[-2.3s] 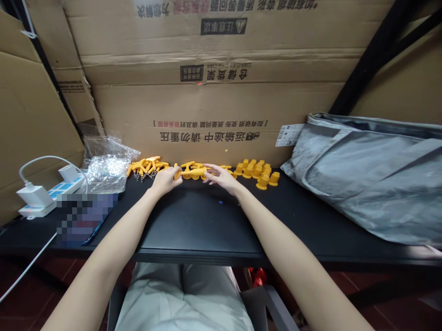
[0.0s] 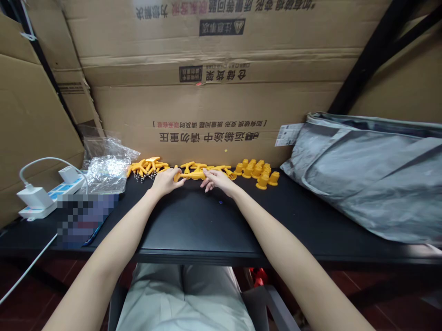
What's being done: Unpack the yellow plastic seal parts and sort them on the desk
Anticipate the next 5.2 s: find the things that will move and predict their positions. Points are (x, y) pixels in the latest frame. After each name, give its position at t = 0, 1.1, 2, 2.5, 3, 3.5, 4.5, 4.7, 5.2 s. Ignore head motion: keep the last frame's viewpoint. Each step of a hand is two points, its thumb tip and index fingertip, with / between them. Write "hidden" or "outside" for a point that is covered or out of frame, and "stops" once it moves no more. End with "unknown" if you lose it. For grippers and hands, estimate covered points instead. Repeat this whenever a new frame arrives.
yellow T-shaped handle with metal spiral: (180, 176) (179, 176) (182, 160) (181, 165) stops
yellow flared plastic cap: (198, 175) (197, 175) (198, 163) (181, 174) stops
yellow flared plastic cap: (262, 182) (262, 182) (262, 182) (262, 182) (262, 182) hidden hidden (250, 184) (247, 184)
left hand: (184, 180)/(181, 173) (184, 181)/(182, 172) (168, 172)/(168, 165) (165, 172)/(165, 166) (165, 179)/(164, 173) (163, 178)/(161, 172) (153, 163)/(155, 157) (156, 163)/(156, 157) (165, 176)/(166, 177)
right hand: (201, 170)/(201, 177) (200, 172)/(199, 176) (192, 165)/(196, 160) (181, 171)/(179, 169) (181, 176)/(180, 170) (228, 157)/(226, 152) unknown

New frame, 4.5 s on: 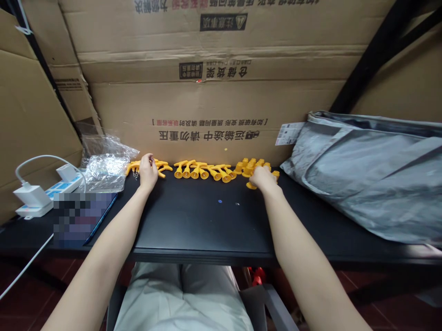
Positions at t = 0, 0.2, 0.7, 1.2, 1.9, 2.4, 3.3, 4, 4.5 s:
yellow T-shaped handle with metal spiral: (158, 172) (159, 174) (162, 175) (160, 175) (163, 175) (164, 175) (167, 177) (175, 175) (175, 175)
yellow flared plastic cap: hidden (250, 183) (247, 183) (246, 183) (242, 180) (218, 167) (191, 175) (196, 174) (196, 174)
left hand: (152, 161)/(154, 155) (155, 162)/(155, 155) (164, 175)/(166, 175) (166, 175)/(163, 172) (169, 175)/(165, 170) (168, 177)/(164, 173) (166, 179)/(163, 173) (177, 178)/(178, 174) (175, 178)/(177, 172)

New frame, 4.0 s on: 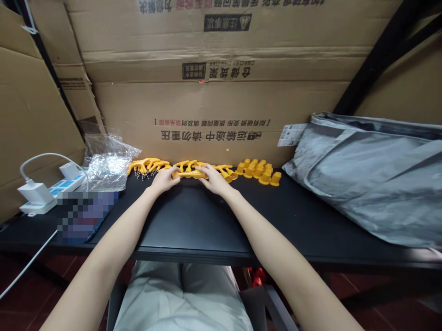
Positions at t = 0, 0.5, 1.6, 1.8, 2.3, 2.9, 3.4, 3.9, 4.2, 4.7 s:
right hand: (199, 178)/(193, 170) (200, 169)/(201, 172) (199, 176)/(199, 170) (198, 171)/(201, 176) (199, 165)/(202, 174) (199, 171)/(203, 170) (198, 169)/(203, 172) (199, 169)/(200, 169) (198, 170)/(200, 167) (196, 174)/(201, 170)

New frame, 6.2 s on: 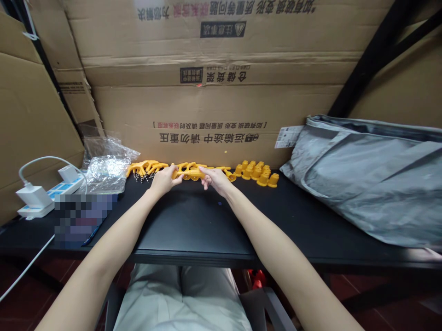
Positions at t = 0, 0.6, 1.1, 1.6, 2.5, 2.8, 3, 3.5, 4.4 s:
yellow T-shaped handle with metal spiral: (178, 174) (178, 174) (178, 174) (178, 174) (196, 159) (182, 158) (174, 161) (177, 166) (176, 166)
yellow flared plastic cap: (195, 173) (196, 174) (196, 174) (195, 173) (212, 164) (195, 166) (181, 170) (172, 175) (172, 175)
left hand: (181, 175)/(177, 172) (183, 176)/(177, 171) (182, 177)/(177, 172) (183, 178)/(177, 172) (165, 180)/(162, 174) (165, 180)/(162, 176) (164, 180)/(160, 175) (162, 179)/(158, 175) (154, 175)/(155, 173)
right hand: (197, 166)/(199, 176) (199, 167)/(199, 174) (197, 165)/(197, 177) (196, 167)/(196, 175) (205, 163)/(212, 162) (189, 170)/(192, 163) (178, 173)/(177, 166) (173, 174)/(172, 171) (182, 173)/(178, 165)

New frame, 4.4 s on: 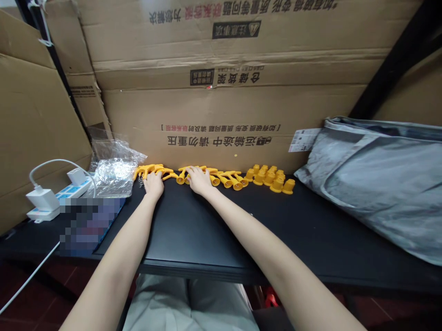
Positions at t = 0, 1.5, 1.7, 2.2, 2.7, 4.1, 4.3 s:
yellow T-shaped handle with metal spiral: (166, 176) (163, 181) (165, 182) (166, 183) (166, 181) (178, 179) (181, 179)
yellow flared plastic cap: (249, 175) (249, 175) (249, 175) (253, 178) (255, 183) (211, 177) (206, 179)
left hand: (161, 179)/(162, 177) (163, 166)/(163, 169) (167, 167)/(166, 171) (171, 178)/(168, 180) (168, 177)/(168, 179) (182, 181)/(181, 176) (184, 181)/(182, 176)
right hand: (190, 177)/(185, 169) (257, 180)/(250, 168) (255, 179)/(248, 168) (254, 175)/(251, 174) (249, 186)/(257, 183) (213, 181)/(208, 175) (210, 181)/(203, 175)

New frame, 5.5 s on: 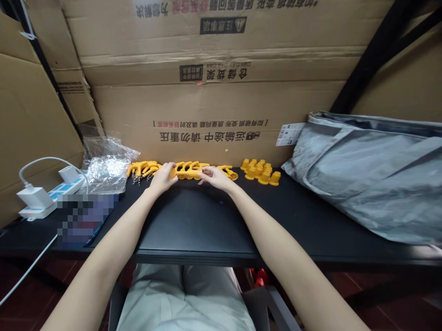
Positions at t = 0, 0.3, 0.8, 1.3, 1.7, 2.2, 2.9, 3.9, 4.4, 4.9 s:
yellow T-shaped handle with metal spiral: (175, 173) (175, 173) (177, 173) (176, 173) (176, 172) (176, 172) (176, 173) (173, 156) (166, 165) (166, 165)
yellow flared plastic cap: (195, 174) (195, 171) (196, 172) (196, 170) (195, 171) (194, 172) (194, 173) (183, 164) (168, 173) hidden
left hand: (175, 176)/(177, 168) (175, 176)/(176, 168) (177, 176)/(179, 168) (179, 176)/(178, 168) (180, 174)/(177, 168) (179, 172)/(177, 168) (177, 178)/(178, 167) (163, 178)/(160, 169) (160, 177)/(158, 171) (158, 176)/(160, 175)
right hand: (197, 175)/(198, 172) (195, 172)/(199, 169) (200, 162)/(202, 178) (197, 174)/(196, 165) (196, 174)/(195, 167) (196, 172)/(195, 168) (196, 172)/(196, 169) (179, 168)/(179, 160) (167, 170)/(164, 169) (166, 173)/(164, 172)

